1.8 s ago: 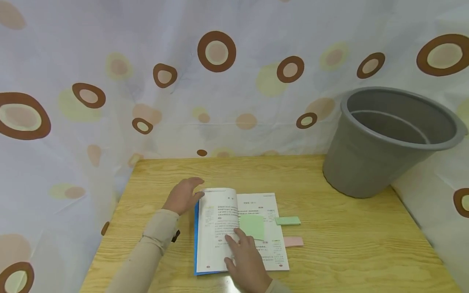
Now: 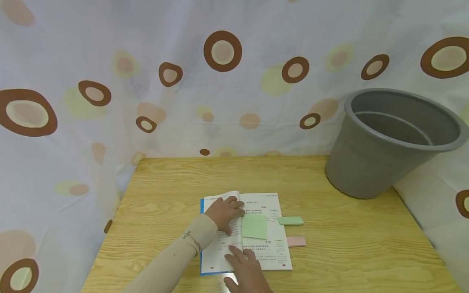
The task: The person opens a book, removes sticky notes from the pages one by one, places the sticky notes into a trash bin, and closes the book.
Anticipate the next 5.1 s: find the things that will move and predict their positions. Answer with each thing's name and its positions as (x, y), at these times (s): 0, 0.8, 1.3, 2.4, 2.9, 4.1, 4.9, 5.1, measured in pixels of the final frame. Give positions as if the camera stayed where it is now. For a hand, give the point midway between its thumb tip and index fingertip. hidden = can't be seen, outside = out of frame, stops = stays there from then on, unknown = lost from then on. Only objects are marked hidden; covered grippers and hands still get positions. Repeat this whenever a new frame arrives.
green square sticky note: (254, 227) (254, 227) (254, 227) (254, 225) (255, 222) (259, 219) (325, 156) (358, 137)
right hand: (230, 263) (240, 249) (245, 244) (265, 226) (264, 224) (274, 216) (341, 159) (379, 141)

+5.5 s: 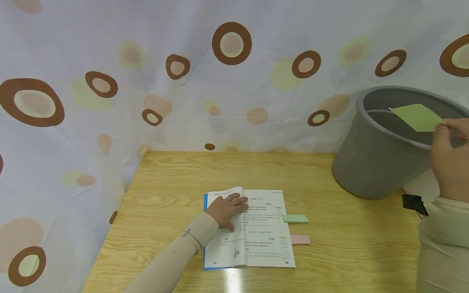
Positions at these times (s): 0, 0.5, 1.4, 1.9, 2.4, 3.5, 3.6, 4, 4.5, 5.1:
green square sticky note: (418, 117) (423, 125) (410, 131) hidden hidden hidden hidden hidden hidden hidden
right hand: (445, 121) (451, 130) (437, 133) (433, 133) (424, 138) (309, 203) (305, 208) (299, 213) (295, 210) (294, 213)

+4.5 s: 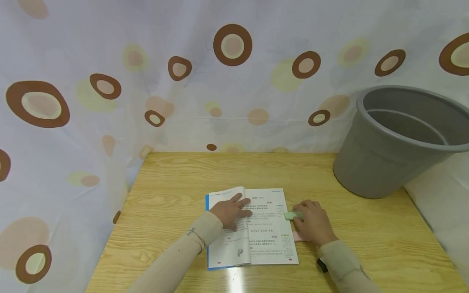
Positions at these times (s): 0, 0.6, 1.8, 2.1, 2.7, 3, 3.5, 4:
narrow green sticky tab: (294, 215) (294, 216) (294, 216) (295, 213) (312, 192) (337, 174) (432, 118) (444, 119)
right hand: (297, 209) (296, 212) (297, 214) (299, 211) (312, 189) (337, 173) (434, 118) (449, 117)

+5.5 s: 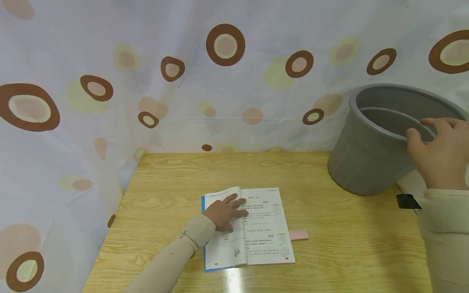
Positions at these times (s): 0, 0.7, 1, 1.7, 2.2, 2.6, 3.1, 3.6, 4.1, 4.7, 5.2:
right hand: (421, 124) (395, 141) (374, 157) (320, 198) (291, 230) (289, 232) (289, 231) (292, 224) (280, 224) (247, 230) (230, 247)

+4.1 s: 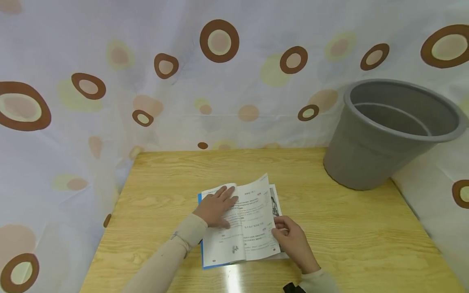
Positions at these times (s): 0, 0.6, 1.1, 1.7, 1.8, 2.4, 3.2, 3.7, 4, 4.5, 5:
left hand: (240, 209) (235, 206) (225, 200) (216, 189) (215, 187) (245, 211) stops
right hand: (277, 221) (244, 227) (227, 244) (229, 246) (229, 247) (232, 248) (234, 254) (236, 247) (236, 250) (239, 252) (244, 251)

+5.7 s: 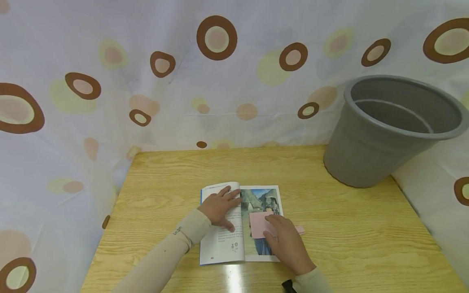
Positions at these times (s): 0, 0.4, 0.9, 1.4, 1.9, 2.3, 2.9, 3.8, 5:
pink square sticky note: (262, 225) (262, 225) (262, 225) (261, 225) (260, 226) (260, 227) (266, 216) (392, 109) (403, 111)
right hand: (268, 222) (271, 217) (270, 215) (266, 219) (266, 218) (267, 219) (271, 212) (398, 109) (415, 106)

